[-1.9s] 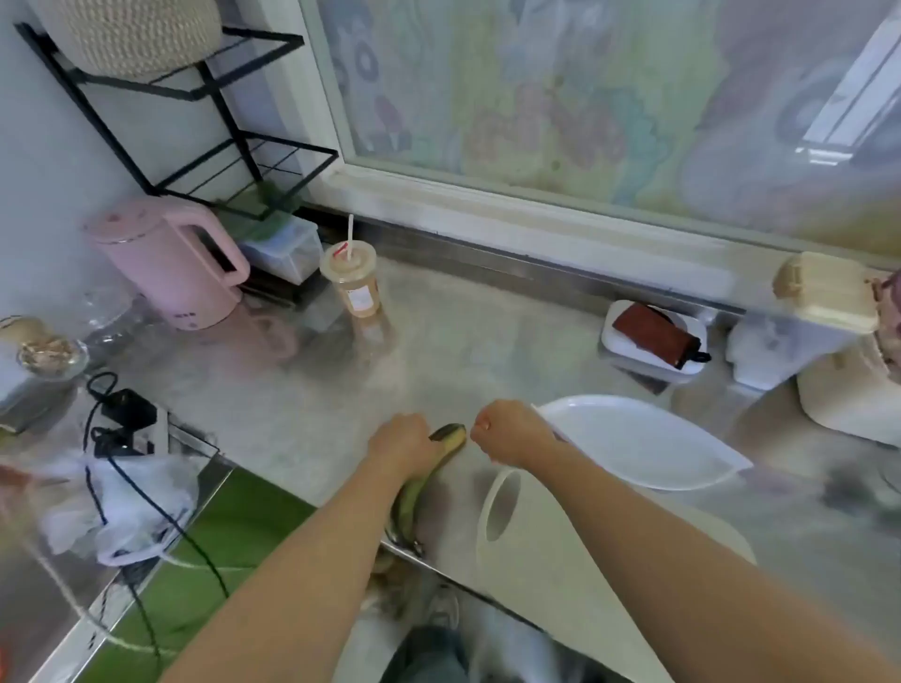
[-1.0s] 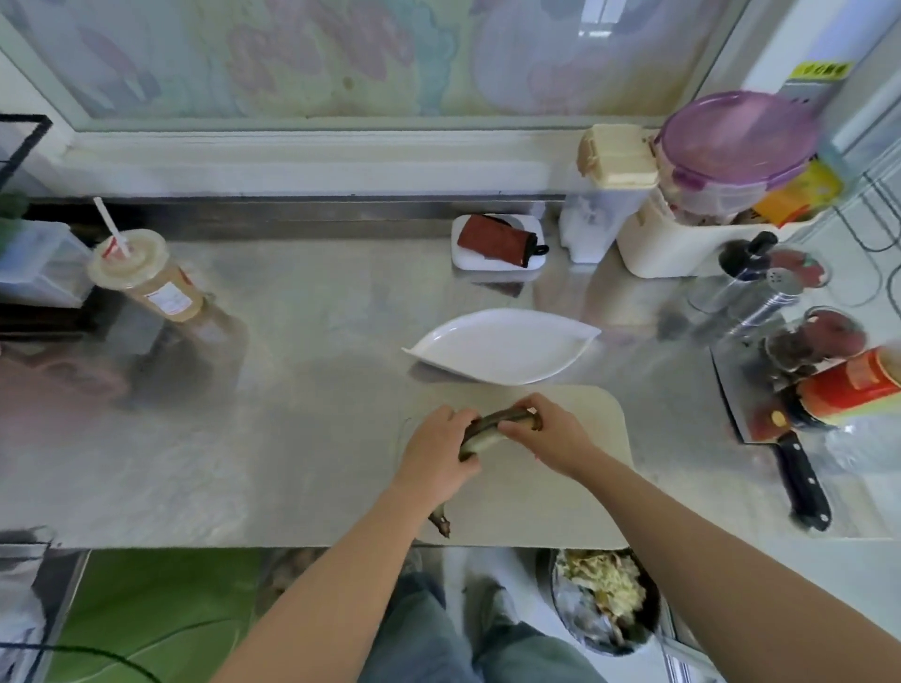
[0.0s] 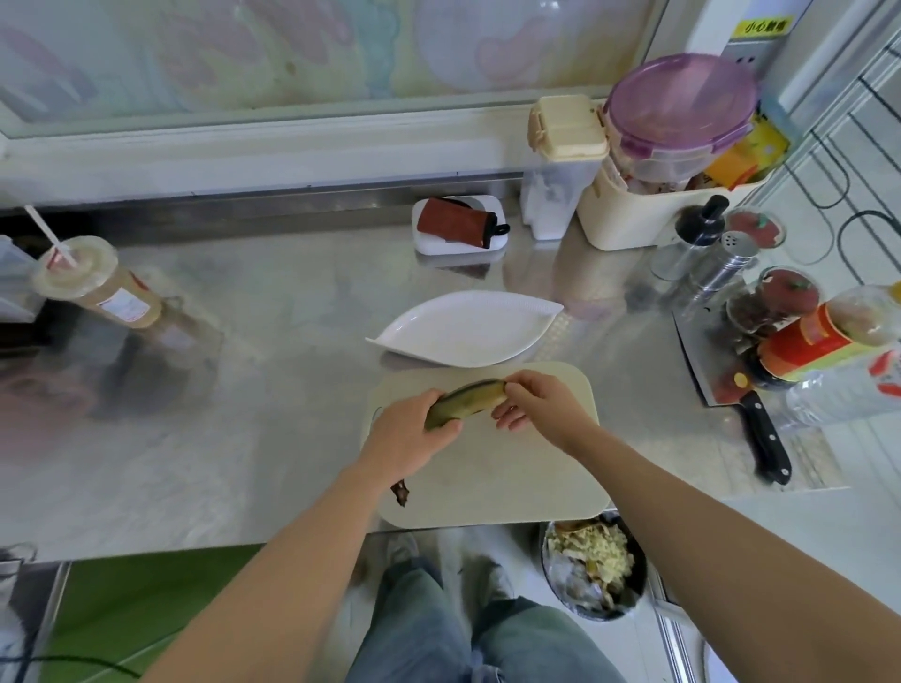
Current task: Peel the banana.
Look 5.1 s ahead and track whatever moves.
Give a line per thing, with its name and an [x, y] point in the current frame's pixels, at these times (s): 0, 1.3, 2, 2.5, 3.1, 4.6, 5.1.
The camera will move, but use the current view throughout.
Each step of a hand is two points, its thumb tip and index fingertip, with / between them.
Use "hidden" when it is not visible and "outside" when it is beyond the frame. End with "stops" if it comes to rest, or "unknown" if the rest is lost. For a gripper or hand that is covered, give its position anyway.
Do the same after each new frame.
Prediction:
banana: [448, 408] [302, 365] [233, 356] [294, 378] [305, 378] [276, 357] [283, 356]
banana peel: hidden [330, 393] [273, 382] [279, 441] [277, 444] [261, 430] [269, 426]
left hand: [459, 416]/[452, 403] [293, 348]/[317, 340] [218, 343]/[238, 343] [291, 360]/[313, 368] [299, 364]/[318, 370] [288, 356]/[287, 353] [290, 360]/[293, 355]
right hand: [511, 389]/[499, 400] [392, 359]/[368, 374] [375, 369]/[375, 393] [300, 310]/[311, 321] [329, 324]/[329, 331] [290, 303]/[298, 326] [312, 314]/[310, 329]

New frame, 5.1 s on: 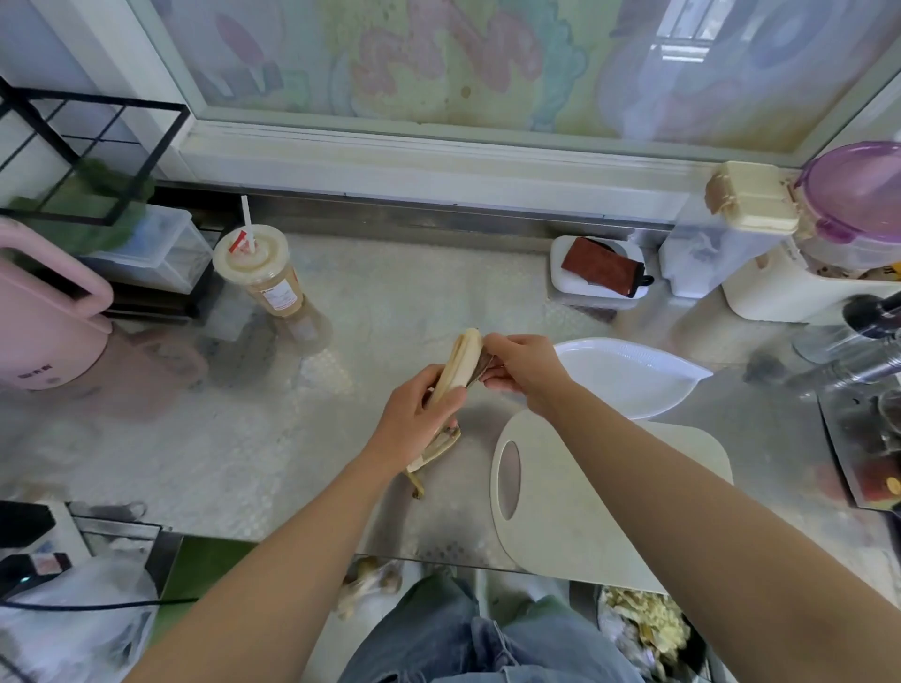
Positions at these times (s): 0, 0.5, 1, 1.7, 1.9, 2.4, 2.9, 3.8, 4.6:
banana: [453, 380] [364, 372] [434, 379] [387, 373] [361, 385] [391, 369] [345, 363] [371, 373] [352, 387]
banana peel: [432, 448] [419, 414] [434, 467] [430, 431] [417, 419] [443, 430] [433, 402] [458, 426] [456, 400]
left hand: [466, 388]/[463, 381] [347, 354]/[361, 346] [449, 357]/[440, 364] [380, 345]/[390, 346] [349, 354]/[355, 355] [379, 336]/[392, 338] [362, 348]/[362, 354] [383, 344]/[376, 349] [350, 354]/[366, 355]
right hand: [485, 344]/[481, 358] [498, 376]/[502, 385] [468, 308]/[459, 333] [496, 385]/[492, 395] [506, 393]/[499, 405] [426, 388]/[447, 407] [468, 371]/[466, 387] [427, 404]/[442, 383] [451, 354]/[445, 380]

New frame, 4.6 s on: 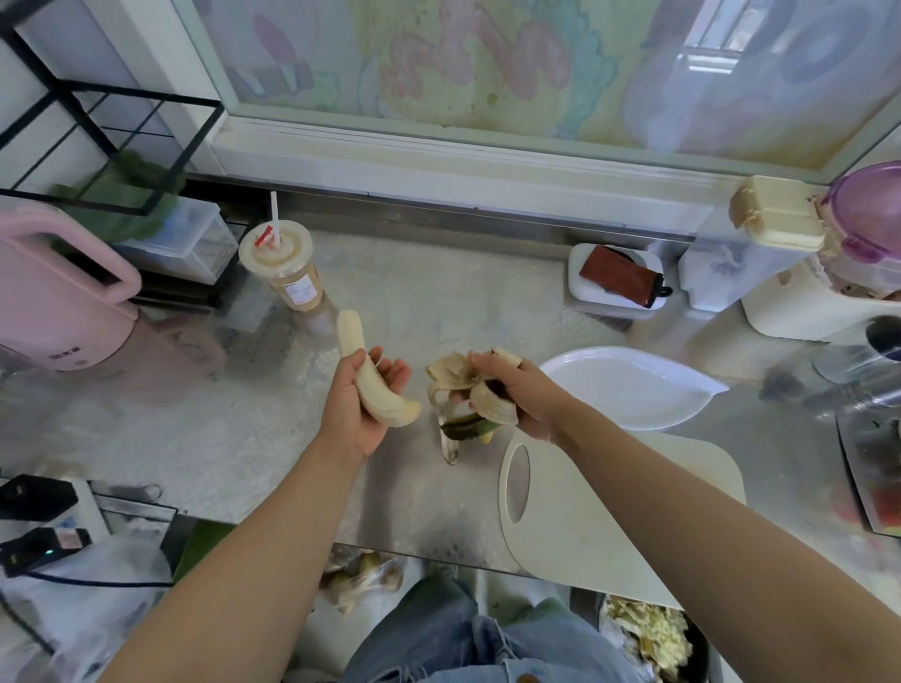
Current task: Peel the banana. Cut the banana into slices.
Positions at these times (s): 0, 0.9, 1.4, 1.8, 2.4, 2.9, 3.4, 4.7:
banana: [369, 383] [415, 410] [626, 488] [655, 500] [635, 516] [627, 510] [646, 506] [658, 494]
left hand: [368, 351]/[384, 353] [418, 382]/[429, 385] [653, 497]/[637, 477] [642, 510]/[642, 484] [607, 497]/[619, 501] [587, 446]/[606, 451] [651, 503]/[637, 488] [653, 475]/[653, 470]
right hand: [468, 356]/[460, 381] [499, 405]/[502, 394] [676, 469]/[668, 466] [707, 499]/[696, 496] [675, 504]/[680, 485] [660, 502]/[659, 480] [663, 464]/[670, 476] [665, 454]/[660, 473]

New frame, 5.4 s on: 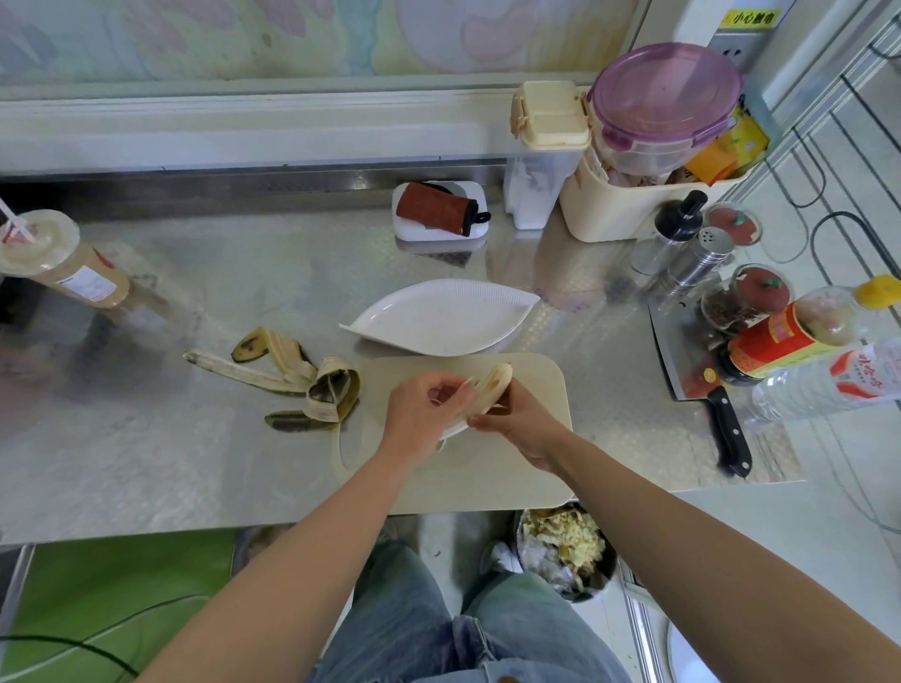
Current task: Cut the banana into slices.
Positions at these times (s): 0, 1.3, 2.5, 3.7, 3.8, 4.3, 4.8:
banana: [476, 403] [515, 416] [460, 402] [480, 423] [466, 425] [407, 443] [407, 449]
black-handled cleaver: [695, 379] [695, 379] [695, 379] [663, 369] [639, 356] [513, 426] [488, 408]
left hand: [477, 386]/[472, 386] [443, 453]/[435, 451] [397, 368]/[386, 361] [501, 445]/[510, 416] [486, 449]/[494, 420] [431, 461]/[441, 429] [445, 464]/[462, 436]
right hand: [469, 426]/[473, 391] [535, 394]/[527, 385] [469, 387]/[470, 379] [658, 421]/[674, 414] [650, 411]/[660, 401] [552, 464]/[565, 463] [511, 451]/[515, 438]

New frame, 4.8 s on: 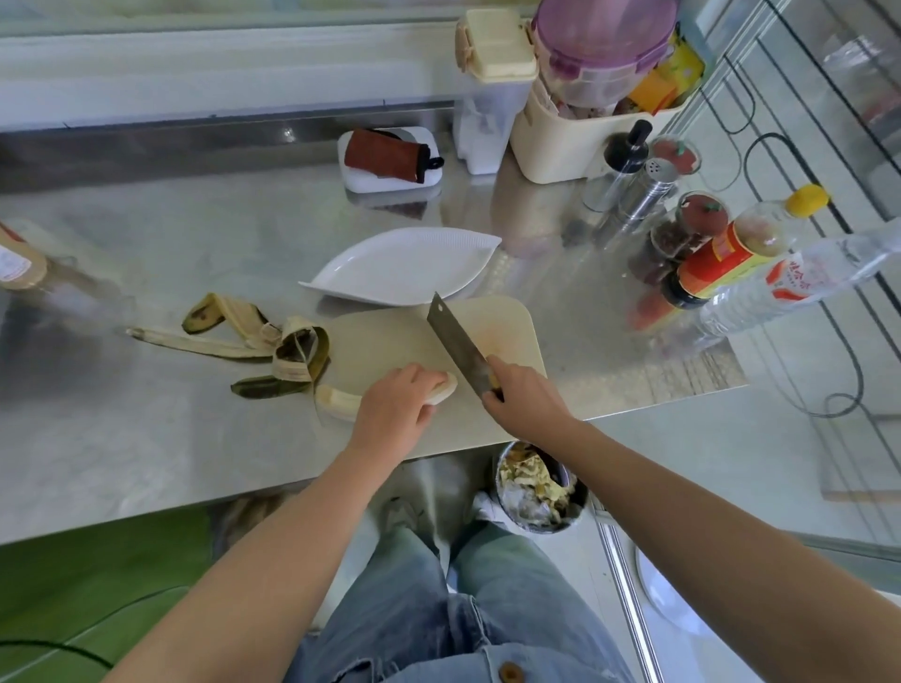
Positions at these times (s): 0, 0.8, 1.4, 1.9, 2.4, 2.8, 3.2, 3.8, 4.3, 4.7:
left hand: [425, 410]/[439, 380] [436, 402]/[438, 382] [436, 400]/[438, 380] [436, 400]/[439, 378] [442, 396]/[445, 375] stops

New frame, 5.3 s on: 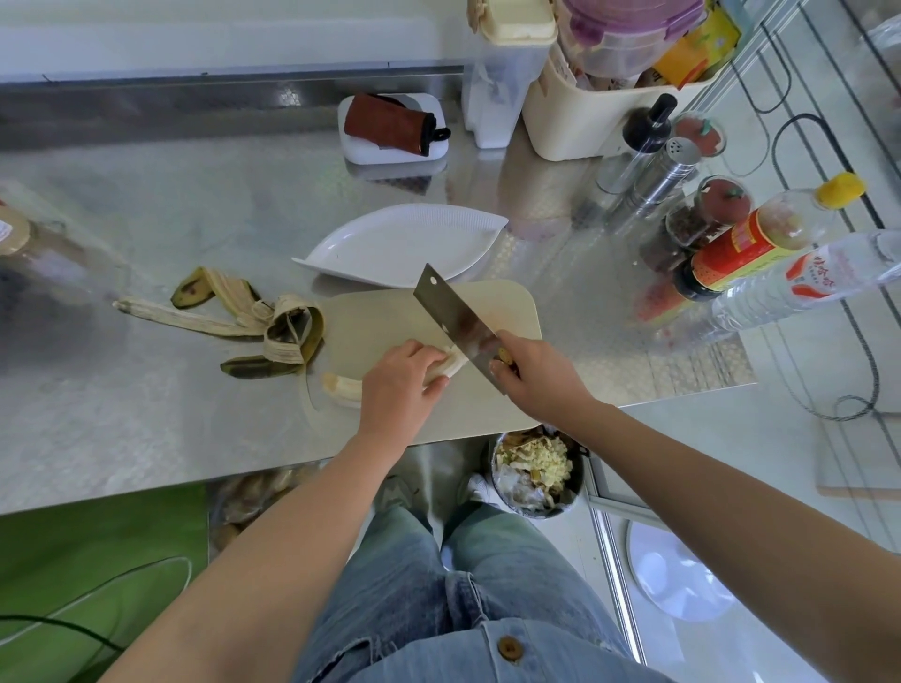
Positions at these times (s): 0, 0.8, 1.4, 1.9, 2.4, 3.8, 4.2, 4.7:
left hand: [441, 378]/[440, 358] [445, 378]/[442, 358] [458, 372]/[459, 353] stops

